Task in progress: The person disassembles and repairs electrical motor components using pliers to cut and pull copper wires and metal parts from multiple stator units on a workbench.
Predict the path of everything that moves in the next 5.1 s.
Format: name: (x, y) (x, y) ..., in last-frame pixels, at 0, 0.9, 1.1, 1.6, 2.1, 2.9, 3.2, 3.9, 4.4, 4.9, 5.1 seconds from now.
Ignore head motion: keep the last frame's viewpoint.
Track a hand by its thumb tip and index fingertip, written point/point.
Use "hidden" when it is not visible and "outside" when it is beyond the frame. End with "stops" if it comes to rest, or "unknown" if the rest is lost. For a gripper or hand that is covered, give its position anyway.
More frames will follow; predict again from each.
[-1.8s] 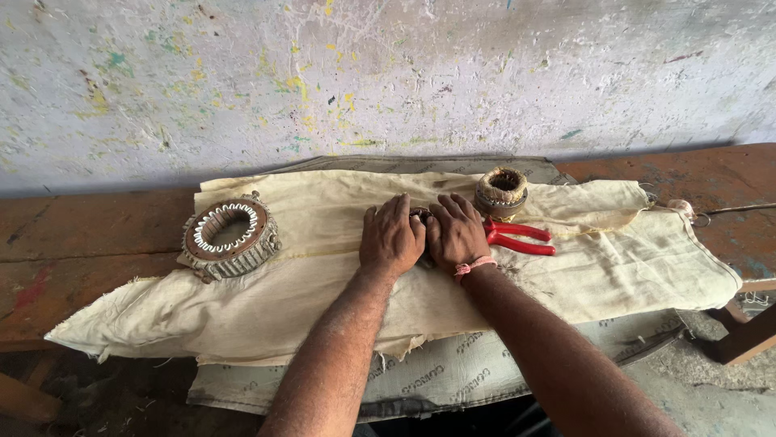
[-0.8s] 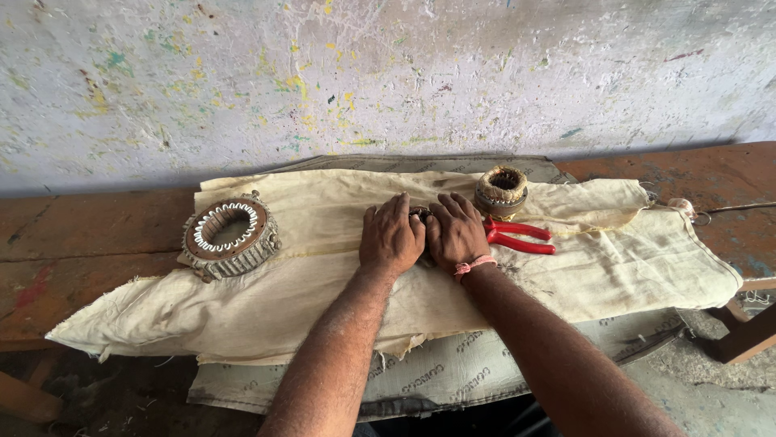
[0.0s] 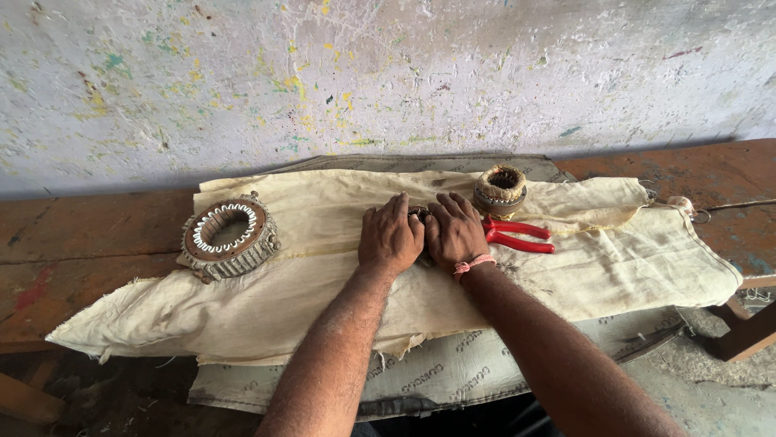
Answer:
red-handled cutting pliers: (502, 232) (502, 232) (493, 227) (501, 228) (498, 227) (474, 196) (460, 213) (452, 210) (451, 222) (463, 237) (466, 230)
left hand: (414, 217)/(402, 194) (401, 214)/(379, 203) (429, 246)/(416, 231) (440, 230)/(421, 225) (420, 233)/(419, 224) (424, 258)/(404, 192) (431, 257)/(399, 192) (427, 257)/(403, 193) (428, 265)/(410, 195) stops
right hand: (431, 220)/(432, 204) (509, 248)/(521, 221) (510, 250)/(523, 239) (506, 254)/(522, 243) (506, 252)/(525, 249) (479, 223)/(478, 236) (482, 231)/(476, 222) (472, 221)/(471, 210) (466, 238)/(471, 222) (488, 257)/(483, 240) (487, 255)/(482, 243)

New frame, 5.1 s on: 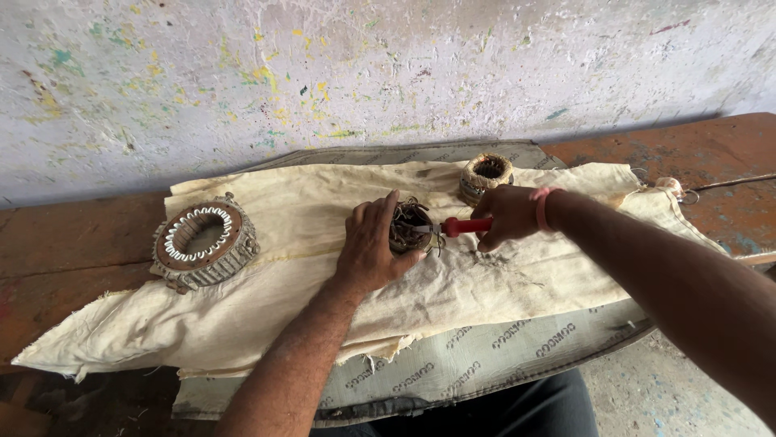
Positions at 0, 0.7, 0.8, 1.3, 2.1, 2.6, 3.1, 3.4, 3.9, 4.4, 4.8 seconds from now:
left hand: (423, 258)/(392, 193) (423, 256)/(395, 195) (421, 257)/(396, 195) (420, 255)/(394, 196) (424, 254)/(395, 196) (421, 252)/(393, 198) (413, 219)/(394, 204) (424, 216)/(392, 201) (420, 210)/(394, 205) (405, 239)/(397, 198) (405, 234)/(400, 201)
right hand: (481, 248)/(475, 235) (495, 238)/(461, 223) (504, 230)/(460, 210) (476, 239)/(470, 225) (479, 242)/(477, 233) (480, 221)/(482, 209) (475, 243)/(475, 219) stops

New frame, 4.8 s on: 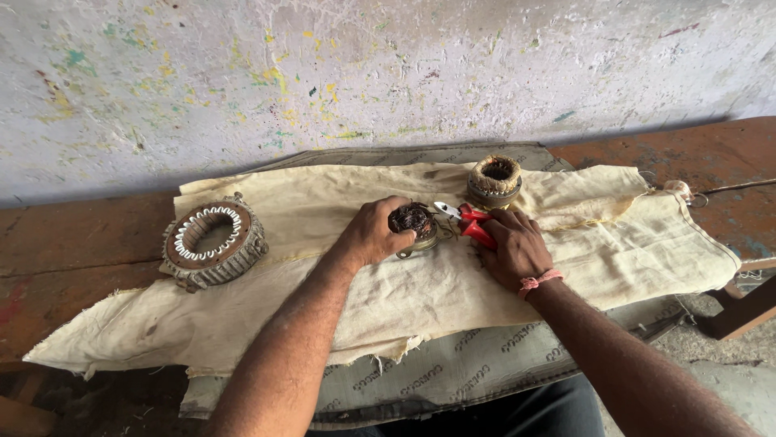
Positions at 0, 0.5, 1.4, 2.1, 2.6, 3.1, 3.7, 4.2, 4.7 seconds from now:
red-handled cutting pliers: (473, 222) (471, 221) (460, 224) (466, 214) (464, 219) (465, 227) (473, 208) (482, 231) (490, 227)
left hand: (411, 238)/(406, 205) (414, 232)/(407, 203) (436, 265)/(394, 191) (442, 256)/(397, 203) (442, 258)/(401, 204) (447, 267)/(407, 207) (446, 258)/(409, 207) (448, 261)/(410, 205) (408, 208)/(389, 199)
right hand: (481, 248)/(481, 225) (481, 247)/(481, 224) (484, 243)/(482, 209) (492, 228)/(492, 187) (490, 231)/(494, 195) (480, 237)/(497, 218) (498, 225)/(493, 216) (505, 250)/(491, 242) (506, 249)/(500, 224)

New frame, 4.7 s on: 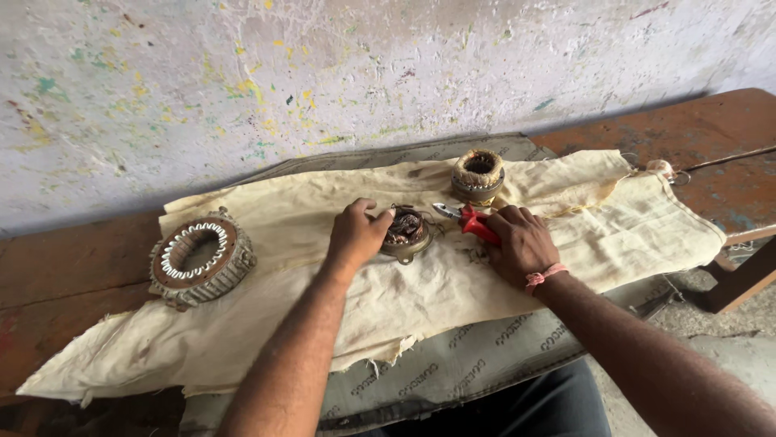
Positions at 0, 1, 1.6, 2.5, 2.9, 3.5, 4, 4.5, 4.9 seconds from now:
small stator with dark copper windings and mounting lugs: (404, 232) (386, 202) (382, 196) (378, 198) (378, 199) (381, 203) (381, 203) (381, 201) (373, 197)
red-handled cutting pliers: (474, 222) (470, 215) (435, 209) (430, 212) (427, 215) (432, 211) (439, 218) (426, 185) (443, 190)
left hand: (392, 211)/(374, 204) (371, 189)/(367, 194) (368, 183)/(365, 189) (365, 186)/(364, 195) (367, 188)/(363, 196) (368, 191)/(369, 194) (374, 193)/(371, 193) (362, 191)/(366, 189) (356, 185)/(357, 194)
right hand: (491, 243)/(484, 218) (479, 235)/(477, 218) (457, 233)/(462, 219) (457, 241)/(455, 218) (453, 239)/(454, 226) (459, 224)/(455, 200) (460, 243)/(460, 207) (422, 211)/(424, 203) (456, 212)/(460, 199)

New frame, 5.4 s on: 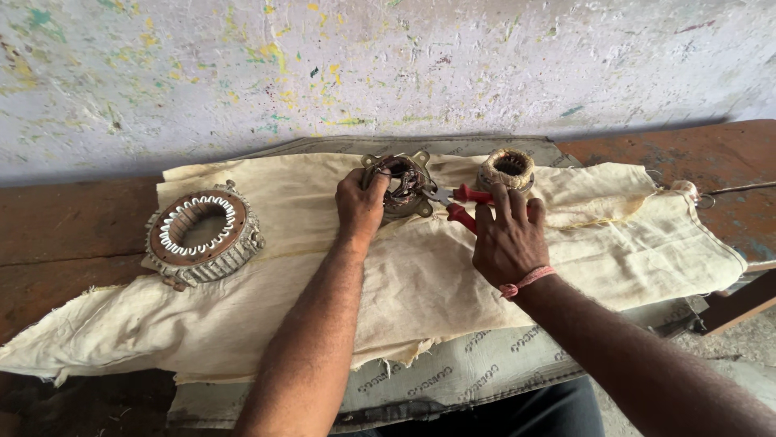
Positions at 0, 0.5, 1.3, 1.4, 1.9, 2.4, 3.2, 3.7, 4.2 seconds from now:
small stator with dark copper windings and mounting lugs: (399, 186) (401, 187) (400, 189) (400, 191) (402, 190) (406, 195) (410, 199) (418, 216) (411, 205)
red-handled cutting pliers: (462, 204) (454, 209) (453, 215) (454, 216) (460, 216) (480, 191) (476, 227) (476, 227) (475, 217)
left hand: (386, 171)/(380, 183) (389, 172)/(381, 184) (393, 177)/(382, 181) (393, 177)/(383, 184) (393, 179)/(383, 182) (390, 181)/(387, 189) (393, 188)/(399, 186) (408, 206)/(409, 196) (405, 194)/(394, 183)
right hand: (487, 234)/(486, 211) (468, 238)/(474, 222) (464, 229)/(473, 210) (464, 232)/(472, 211) (461, 236)/(473, 213) (462, 215)/(483, 187) (420, 173)/(426, 172) (415, 140)/(421, 148) (471, 237)/(484, 221)

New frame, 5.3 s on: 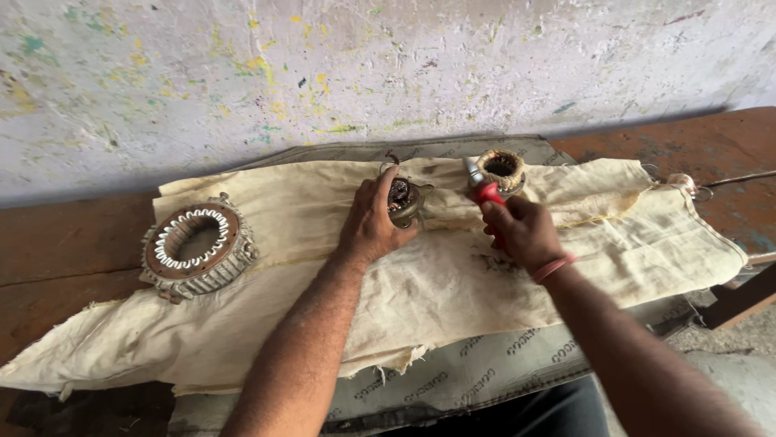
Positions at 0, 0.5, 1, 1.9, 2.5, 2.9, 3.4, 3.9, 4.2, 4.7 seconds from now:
red-handled cutting pliers: (487, 195) (450, 215) (444, 218) (450, 219) (450, 224) (436, 220) (443, 218) (451, 221) (461, 213) (430, 202)
left hand: (414, 223)/(394, 164) (413, 227)/(396, 170) (412, 227)/(395, 170) (421, 237)/(399, 172) (421, 231)/(397, 171) (414, 226)/(398, 171) (415, 235)/(401, 172) (421, 234)/(399, 169) (414, 217)/(387, 161) (418, 229)/(402, 167)
right hand: (484, 209)/(493, 212) (471, 238)/(459, 215) (474, 240)/(463, 231) (461, 238)/(468, 211) (471, 240)/(467, 217) (452, 249)/(453, 229) (446, 245)/(460, 210) (464, 237)/(472, 219) (457, 234)/(461, 209) (415, 207)/(420, 185)

